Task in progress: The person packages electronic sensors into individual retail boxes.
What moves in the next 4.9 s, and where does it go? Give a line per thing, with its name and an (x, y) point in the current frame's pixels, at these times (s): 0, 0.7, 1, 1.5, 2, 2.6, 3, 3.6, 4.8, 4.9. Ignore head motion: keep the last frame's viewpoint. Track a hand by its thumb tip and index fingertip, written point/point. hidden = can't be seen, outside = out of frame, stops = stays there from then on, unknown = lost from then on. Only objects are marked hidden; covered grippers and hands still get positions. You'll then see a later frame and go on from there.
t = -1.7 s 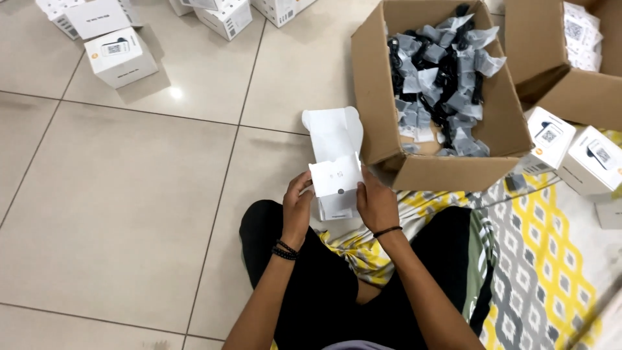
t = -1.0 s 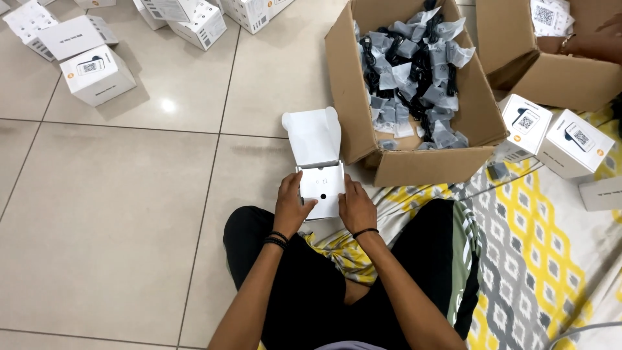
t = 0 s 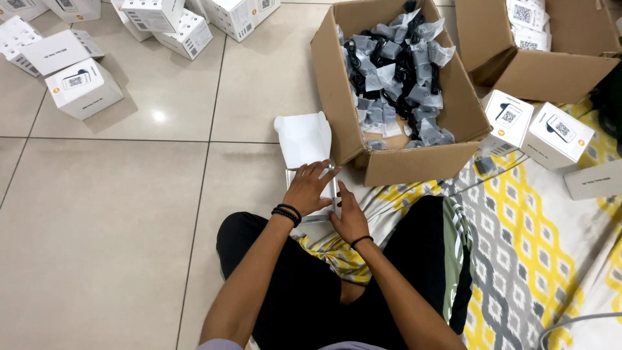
white retail box: (311, 192) (314, 194) (316, 197) (317, 201) (315, 202) (313, 202) (309, 204) (299, 204) stops
white cardboard insert: (313, 188) (314, 196) (316, 201) (315, 203) (313, 203) (313, 205) (309, 204) (309, 195) (302, 198) (302, 200)
left hand: (331, 203)/(337, 168) (328, 197)/(326, 173) (330, 200)/(326, 175) (329, 200)/(327, 177) (326, 201)/(326, 168) (330, 201)/(319, 164) (322, 206)/(318, 162) (288, 215)/(281, 178) (320, 204)/(320, 167) (319, 200)/(318, 170)
right hand: (331, 214)/(340, 180) (331, 211)/(336, 191) (326, 216)/(338, 190) (323, 218)/(336, 194) (322, 220)/(335, 196) (323, 218)/(334, 191) (324, 215)/(338, 180) (326, 198)/(317, 161) (323, 203)/(326, 163) (326, 208)/(329, 171)

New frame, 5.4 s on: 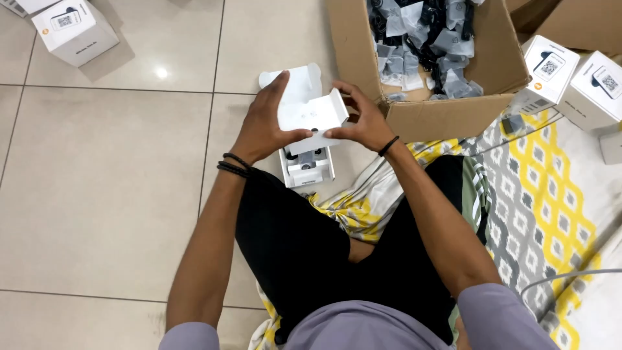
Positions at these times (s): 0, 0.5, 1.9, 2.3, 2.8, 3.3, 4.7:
white retail box: (306, 161) (306, 161) (306, 158) (307, 159) (306, 155) (310, 158) (306, 132)
white cardboard insert: (313, 119) (306, 144) (309, 159) (309, 162) (302, 154) (313, 159) hidden
left hand: (311, 137)/(282, 71) (299, 160)/(279, 120) (329, 166)/(321, 144) (330, 158)/(324, 128) (326, 164)/(326, 131) (315, 164)/(315, 146) (259, 99)/(280, 106)
right hand: (327, 139)/(334, 86) (317, 164)/(318, 120) (331, 177)/(337, 153) (333, 176)/(334, 154) (331, 178)/(331, 156) (331, 178)/(332, 155) (343, 81)/(322, 98)

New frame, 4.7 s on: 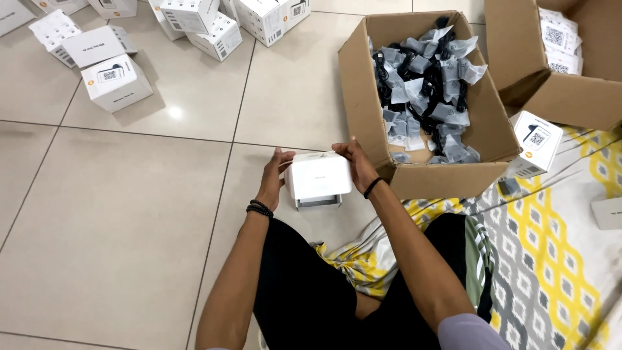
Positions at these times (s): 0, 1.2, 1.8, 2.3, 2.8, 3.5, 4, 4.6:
white retail box: (319, 180) (331, 190) (333, 190) (532, 153) (602, 139) stops
white retail box: hidden (290, 169) (290, 169) (290, 169) (303, 163) (317, 186) (332, 179) (337, 200)
left hand: (277, 148)/(294, 154) (301, 188)/(306, 181) (327, 202)/(314, 188) (495, 214)/(493, 185) (298, 168)/(285, 142) (303, 189)/(291, 172) (334, 228)/(335, 203) (305, 173)/(295, 153)
right hand: (354, 135)/(333, 148) (370, 183)/(364, 180) (360, 199)/(366, 180) (616, 185)/(618, 184) (411, 153)/(404, 150) (341, 196)/(339, 204) (346, 205)/(342, 201) (340, 231)/(335, 213)

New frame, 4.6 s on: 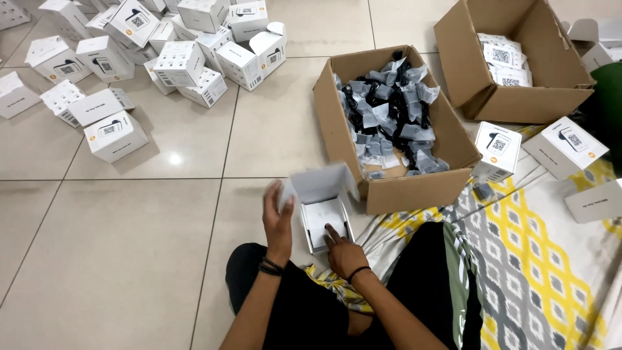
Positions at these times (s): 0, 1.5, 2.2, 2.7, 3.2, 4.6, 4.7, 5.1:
white cardboard insert: (324, 218) (263, 214) (254, 212) stops
adapter in translucent bag: hidden hidden (415, 142) (450, 198) (399, 207) (334, 221) (330, 221) (327, 228)
left hand: (290, 199)/(280, 183) (265, 207)/(246, 190) (401, 127)/(402, 127) (402, 154)/(403, 154) (405, 157)/(411, 153) (327, 205)/(328, 208) (326, 205)/(324, 208) (318, 222)/(318, 222)
right hand: (332, 254)/(327, 237) (379, 159)/(382, 153) (430, 140)/(427, 135) (473, 194)/(456, 187) (405, 212)/(406, 194) (339, 239)/(338, 228) (334, 240)/(333, 229) (332, 240)/(331, 228)

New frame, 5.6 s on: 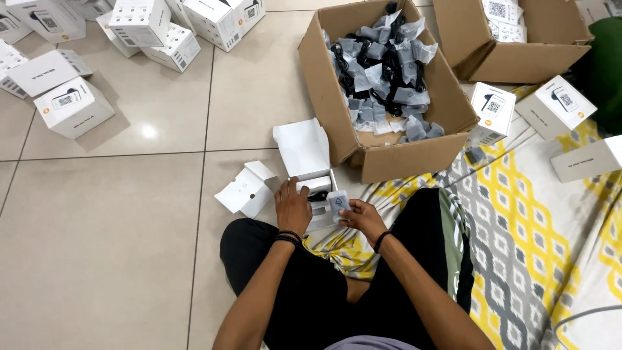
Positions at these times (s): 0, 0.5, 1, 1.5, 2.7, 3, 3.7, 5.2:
white cardboard insert: (246, 191) (246, 191) (246, 191) (246, 181) (313, 193) (315, 193) (313, 193) (317, 189)
adapter in translucent bag: (338, 204) (317, 193) (319, 192) (315, 185) hidden hidden hidden hidden
coiled black cable: (317, 195) (304, 195) (304, 195) (304, 195) hidden hidden hidden hidden
left hand: (307, 203)/(305, 192) (301, 202)/(298, 182) (302, 203)/(300, 183) (277, 193)/(256, 175) (301, 206)/(291, 193) (317, 208)/(301, 182) (322, 210)/(327, 180) (284, 147)/(267, 148)
right hand: (342, 211)/(342, 206) (316, 195)/(316, 197) (320, 192)/(320, 194) (307, 191)/(312, 177) (329, 207)/(338, 185) (333, 211)/(340, 184) (336, 215)/(338, 187) (326, 142)/(327, 140)

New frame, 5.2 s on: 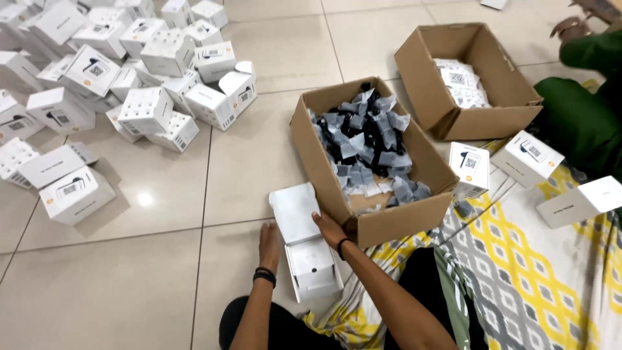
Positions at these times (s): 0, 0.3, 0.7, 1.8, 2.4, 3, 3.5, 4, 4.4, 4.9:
white retail box: (312, 267) (309, 267) (307, 271) (312, 278) (311, 262) (312, 266) (321, 267) (322, 267) (367, 262) (530, 206)
left hand: (274, 221)/(257, 222) (257, 228)/(272, 224) (272, 250)/(281, 245) (300, 277)/(291, 267) (284, 255)/(284, 247) (289, 260)/(284, 250) (297, 266)/(293, 251) (306, 277)/(286, 265) (362, 285)/(340, 263) (449, 260)/(446, 245)
right hand: (314, 212)/(314, 208) (326, 203)/(314, 212) (330, 234)/(322, 236) (326, 277)/(333, 259) (334, 250)/(333, 245) (338, 263)/(338, 245) (347, 261)/(343, 242) (343, 263)/(347, 246) (402, 257)/(394, 259) (556, 232)/(548, 225)

